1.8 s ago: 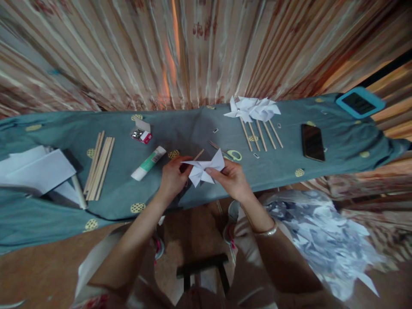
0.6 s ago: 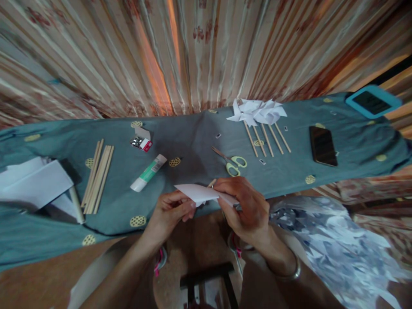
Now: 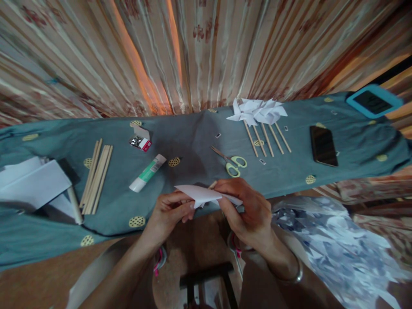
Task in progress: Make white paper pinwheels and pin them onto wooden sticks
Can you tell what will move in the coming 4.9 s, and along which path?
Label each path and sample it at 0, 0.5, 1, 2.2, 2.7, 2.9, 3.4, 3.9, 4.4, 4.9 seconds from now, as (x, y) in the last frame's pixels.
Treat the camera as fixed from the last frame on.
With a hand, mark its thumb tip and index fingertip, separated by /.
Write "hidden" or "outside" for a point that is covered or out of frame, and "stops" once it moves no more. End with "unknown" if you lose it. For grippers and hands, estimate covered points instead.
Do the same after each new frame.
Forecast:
white paper pinwheel: (204, 195) (205, 195) (213, 184) (196, 199) (201, 203) stops
wooden stick: (211, 186) (212, 187) hidden (178, 263) (186, 261) (188, 257) (200, 253) (204, 252) (206, 250) (210, 250)
left hand: (197, 202)/(194, 212) (197, 203)/(196, 211) (199, 202)/(201, 201) (194, 235)/(194, 217) (201, 235)/(199, 222) (200, 233)/(199, 220) (207, 225)/(207, 224) (210, 224)/(210, 224) stops
right hand: (219, 198)/(214, 192) (222, 198)/(215, 193) (215, 186)/(213, 180) (196, 202)/(202, 198) (204, 202)/(208, 201) (204, 199)/(205, 199) (203, 199)/(204, 196) stops

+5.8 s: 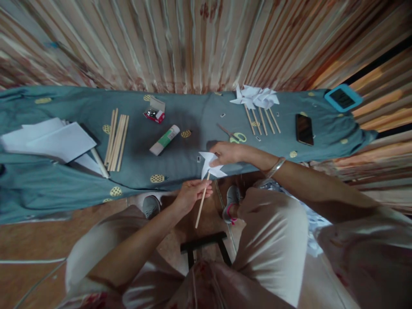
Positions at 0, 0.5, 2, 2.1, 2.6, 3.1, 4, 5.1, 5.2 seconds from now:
white paper pinwheel: (210, 165) (204, 142) (205, 121) (204, 121) (204, 119) (204, 119) (204, 117) (206, 118) (207, 120)
wooden stick: (203, 200) (199, 184) (196, 159) stops
left hand: (214, 182)/(212, 183) (206, 163)/(207, 164) (202, 149)/(199, 150) (202, 149)/(198, 149) stops
right hand: (211, 165)/(214, 163) (223, 129)/(218, 133) (217, 124)/(217, 131) (215, 126)/(215, 134) (207, 133)/(207, 139) (230, 118)/(225, 129) (219, 125)/(217, 132) (223, 123)/(220, 130) (229, 120)/(226, 126)

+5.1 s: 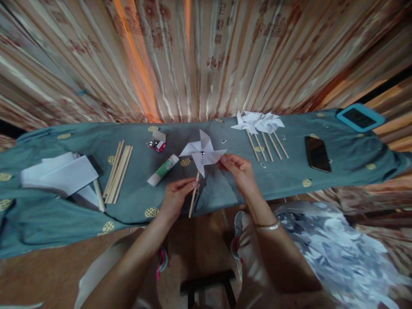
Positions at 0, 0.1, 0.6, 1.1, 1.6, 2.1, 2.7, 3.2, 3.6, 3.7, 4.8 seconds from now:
right hand: (219, 158)/(218, 163) (226, 155)/(224, 159) (224, 157)/(224, 159) (213, 164)/(215, 167) (205, 170)/(207, 175) (205, 169)/(206, 173) (229, 154)/(227, 147) (225, 156)/(223, 155) (218, 160)/(217, 162) (217, 161)/(217, 163) (202, 173)/(199, 174)

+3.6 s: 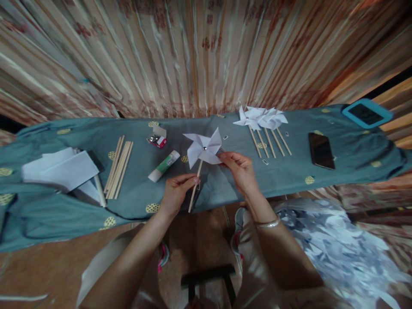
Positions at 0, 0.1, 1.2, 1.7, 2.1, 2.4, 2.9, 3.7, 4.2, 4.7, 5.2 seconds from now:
white paper pinwheel: (204, 148) (204, 148) (202, 144) (192, 135) (194, 122) (231, 112) (235, 115) (240, 119) stops
wooden stick: (196, 185) (196, 185) (194, 183) (191, 180) (198, 166) (236, 144) (241, 144) (248, 143) stops
left hand: (202, 177)/(198, 176) (202, 177)/(198, 176) (200, 174)/(198, 172) (193, 169)/(192, 166) (186, 170)/(185, 164) (181, 172)/(182, 166) (181, 173)/(181, 167) (180, 181)/(181, 180) unknown
right hand: (219, 156)/(219, 158) (218, 157)/(218, 159) (203, 169)/(200, 171) (184, 192)/(190, 195) (193, 180)/(198, 186) (233, 158)/(235, 162) unknown

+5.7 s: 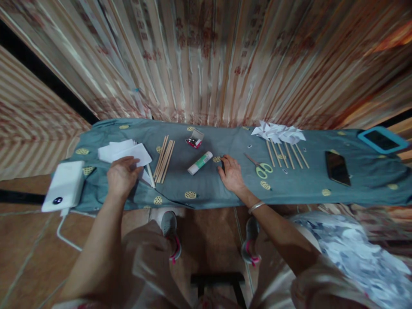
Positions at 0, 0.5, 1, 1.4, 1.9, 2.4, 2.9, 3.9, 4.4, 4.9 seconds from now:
white paper square: (134, 154) (132, 155) (129, 149) (215, 163) (234, 178) (233, 177) stops
left hand: (141, 165)/(140, 160) (135, 163)/(135, 160) (128, 156)/(127, 153) (208, 174)/(211, 172) (231, 191)/(233, 189) (227, 185)/(227, 178) (227, 191)/(233, 183) (229, 204)/(234, 188) (229, 204)/(233, 189) (227, 205)/(231, 191)
right hand: (219, 167)/(220, 159) (220, 166)/(219, 159) (220, 167)/(220, 159) (226, 167)/(225, 157) (247, 191)/(243, 181) (237, 177)/(236, 179) (234, 175)/(232, 177) (234, 175)/(232, 175) (233, 175)/(232, 174) (240, 182)/(240, 171)

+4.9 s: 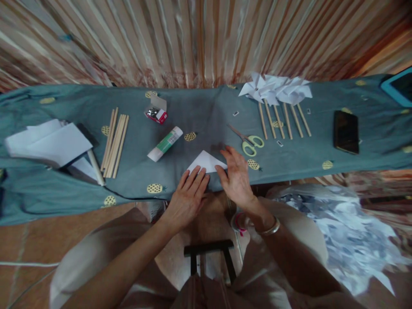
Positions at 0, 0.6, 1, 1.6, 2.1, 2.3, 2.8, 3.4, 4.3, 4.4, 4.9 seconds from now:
white paper square: (205, 162) (206, 164) (204, 166) (199, 164) (207, 167) (205, 170) (210, 168) (210, 168) (210, 172) (209, 170) (210, 167)
left hand: (203, 195)/(208, 177) (190, 194)/(196, 184) (190, 184)/(195, 178) (196, 171)/(203, 151) (199, 169)/(203, 163) (196, 167)/(201, 164) (192, 171)/(195, 169) (200, 175)/(201, 174) (204, 188)/(210, 184) (204, 186)/(207, 182) (206, 190)/(217, 175)
right hand: (218, 166)/(219, 152) (231, 165)/(224, 154) (219, 165)/(214, 168) (210, 168)/(201, 172) (210, 168)/(206, 161) (215, 170)/(209, 150) (225, 172)/(214, 171) (221, 173)/(218, 171) (222, 182)/(217, 184) (221, 179)/(217, 182) (219, 169)/(217, 173)

